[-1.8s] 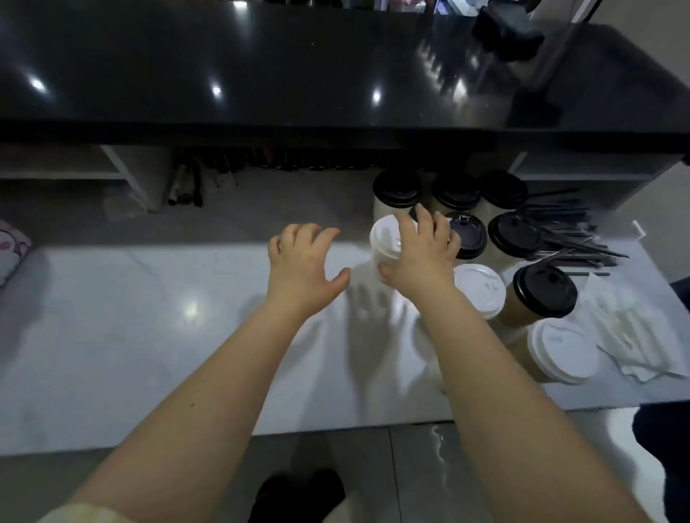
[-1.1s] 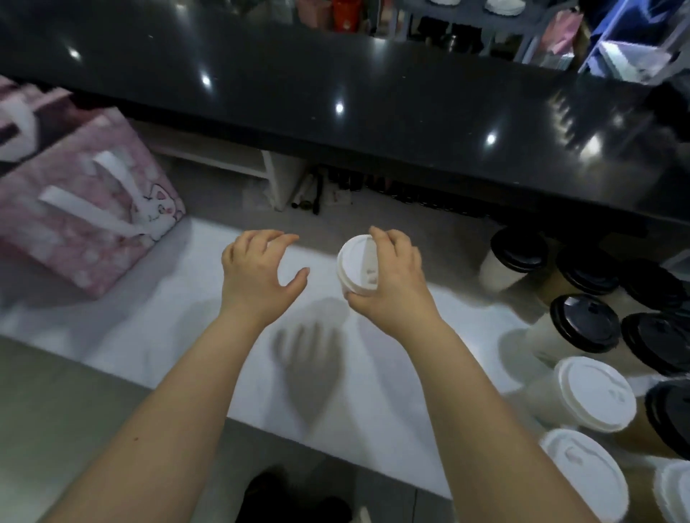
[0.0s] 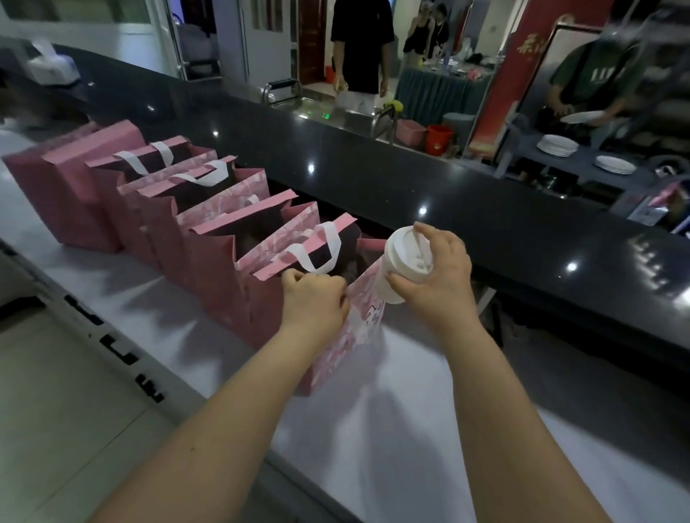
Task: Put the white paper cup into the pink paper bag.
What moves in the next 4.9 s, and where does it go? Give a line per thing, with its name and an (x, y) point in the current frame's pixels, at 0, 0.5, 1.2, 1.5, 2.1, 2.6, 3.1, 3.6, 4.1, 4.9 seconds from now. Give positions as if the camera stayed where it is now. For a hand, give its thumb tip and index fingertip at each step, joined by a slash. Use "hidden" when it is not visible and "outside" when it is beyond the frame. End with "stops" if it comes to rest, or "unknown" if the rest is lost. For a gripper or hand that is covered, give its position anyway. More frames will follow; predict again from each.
white paper cup with white lid: (405, 262) (489, 306) outside outside outside outside outside outside outside outside
pink paper bag with cat print: (323, 307) (372, 330) (600, 453) (633, 487) (622, 501) outside outside outside outside outside
left hand: (342, 289)/(336, 297) (402, 329)/(404, 337) outside outside (646, 461)/(637, 405) outside/(636, 392) outside/(653, 397) outside/(681, 433) outside/(684, 451) outside/(649, 403)
right hand: (390, 271)/(415, 223) (468, 316)/(497, 264) outside outside outside outside outside outside/(687, 502) outside/(618, 481) (576, 516)/(572, 443)

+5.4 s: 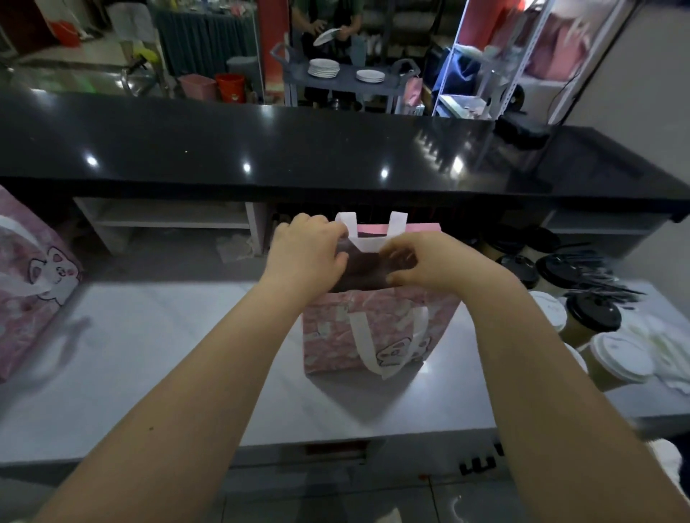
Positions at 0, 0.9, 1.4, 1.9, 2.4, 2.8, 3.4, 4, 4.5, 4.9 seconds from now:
white paper cup with white lid: (577, 359) (577, 359) (548, 363) (566, 285) (433, 217) (430, 269) (410, 275) (394, 300) (392, 307) (386, 309)
left hand: (345, 246)/(342, 231) (536, 343)/(536, 322) (515, 354)/(520, 332) (476, 251)/(475, 217) (391, 284)/(390, 246) (395, 322)/(372, 233) (385, 322)/(364, 234) (397, 330)/(375, 240) (396, 331)/(373, 240) (392, 335)/(369, 243)
right hand: (388, 277)/(377, 251) (552, 376)/(564, 334) (528, 380)/(540, 347) (536, 302)/(550, 246) (417, 238)/(427, 177) (420, 281)/(420, 233) (402, 286)/(405, 235) (406, 313)/(390, 274) (388, 325)/(384, 277) (369, 319)/(379, 277)

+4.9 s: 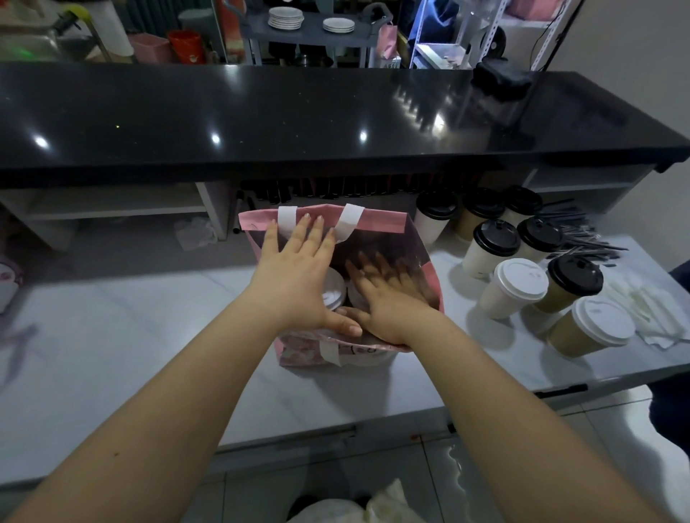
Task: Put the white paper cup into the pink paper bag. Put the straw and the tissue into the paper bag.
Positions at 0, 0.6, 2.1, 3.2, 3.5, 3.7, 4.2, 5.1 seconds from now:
pink paper bag with cat print: (345, 297) (349, 295) (364, 283) stops
wrapped black straws: hidden hidden hidden (577, 236) (584, 215) (608, 193) (541, 153) (292, 160)
left hand: (362, 324)/(333, 222) (360, 311)/(333, 217) (618, 235)/(612, 225) (585, 222)/(577, 214) (586, 195)/(582, 183) (586, 179)/(581, 164) (505, 174)/(501, 153) (320, 268)/(303, 208)
right hand: (339, 305)/(350, 258) (346, 298)/(347, 248) (666, 262)/(658, 248) (589, 243)/(583, 242) (620, 225)/(613, 222) (631, 211)/(634, 210) (569, 178)/(582, 185) (309, 206)/(302, 217)

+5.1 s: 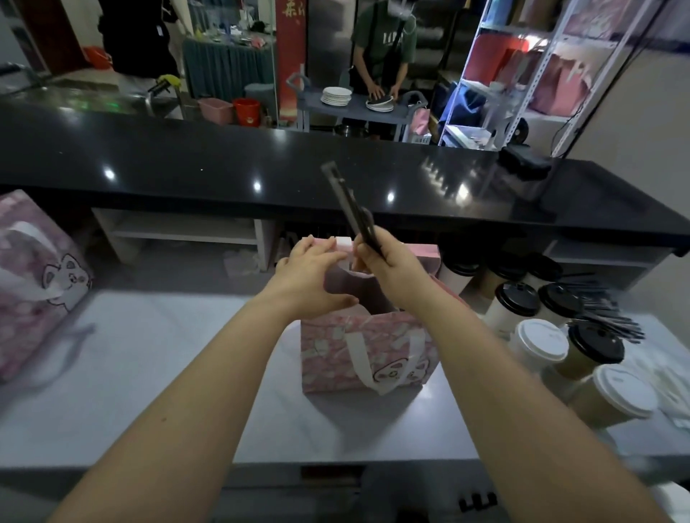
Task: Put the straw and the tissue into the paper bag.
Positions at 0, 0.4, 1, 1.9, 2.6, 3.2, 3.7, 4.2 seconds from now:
wrapped black straws: (351, 208) (360, 279) hidden hidden hidden hidden hidden hidden
white tissues: (662, 375) (662, 375) (662, 375) (662, 375) (662, 375) (674, 382) outside (679, 285)
left hand: (358, 301)/(348, 249) (349, 316)/(334, 246) (395, 286)/(391, 250) (687, 387)/(673, 367) (683, 386)/(671, 365) (671, 380)/(658, 362) (677, 366)/(666, 350) (628, 283)/(620, 260)
right hand: (359, 246)/(353, 253) (385, 290)/(377, 289) (414, 287)/(406, 271) outside outside/(687, 375) (683, 385)/(680, 387) outside outside

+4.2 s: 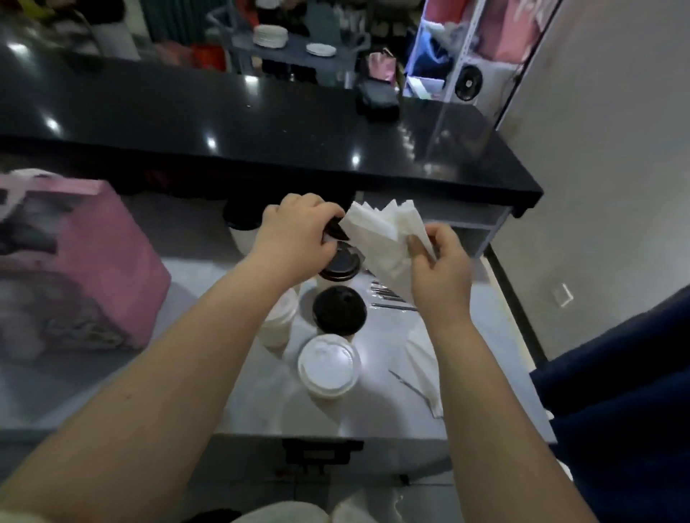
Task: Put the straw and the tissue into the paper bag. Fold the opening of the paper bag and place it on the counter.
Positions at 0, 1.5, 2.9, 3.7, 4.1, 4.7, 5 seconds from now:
pink paper bag with cat print: (75, 264) outside outside outside outside outside outside
white tissues: (388, 242) (24, 241) hidden hidden hidden hidden hidden
left hand: (332, 237)/(340, 210) outside outside outside outside stops
right hand: (412, 239)/(411, 237) (29, 209)/(42, 191) (34, 272)/(39, 267) (90, 261)/(68, 249) (67, 259)/(30, 206) outside (39, 196)/(29, 195)

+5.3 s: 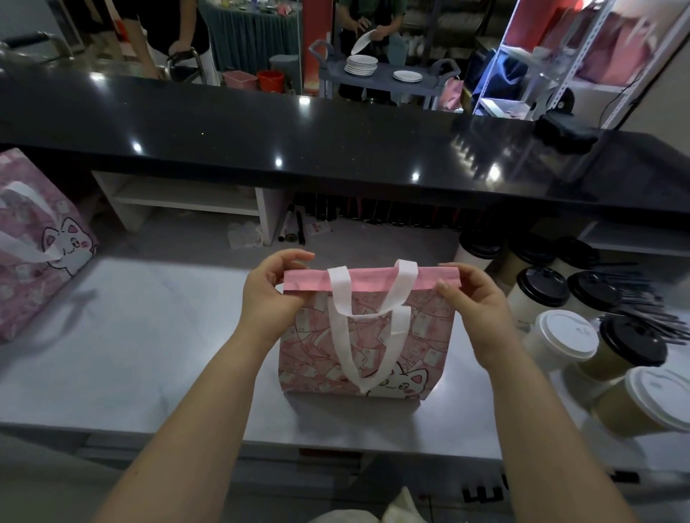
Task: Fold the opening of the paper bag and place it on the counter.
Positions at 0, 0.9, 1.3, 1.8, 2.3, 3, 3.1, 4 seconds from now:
pink paper bag with cat print: (367, 334) (364, 332) (362, 332) (365, 339) (363, 336) (356, 323) (355, 320) (292, 288)
left hand: (323, 286)/(314, 256) (311, 292)/(303, 284) (309, 279)/(312, 275) (365, 278)/(364, 271) (343, 280)/(333, 281) (291, 276)/(292, 274) (294, 273)/(291, 263) (228, 352)/(232, 345)
right hand: (438, 283)/(439, 267) (430, 298)/(438, 291) (439, 289)/(435, 285) (385, 284)/(380, 280) (406, 278)/(399, 283) (434, 282)/(419, 277) (424, 274)/(416, 261) (353, 302)/(349, 289)

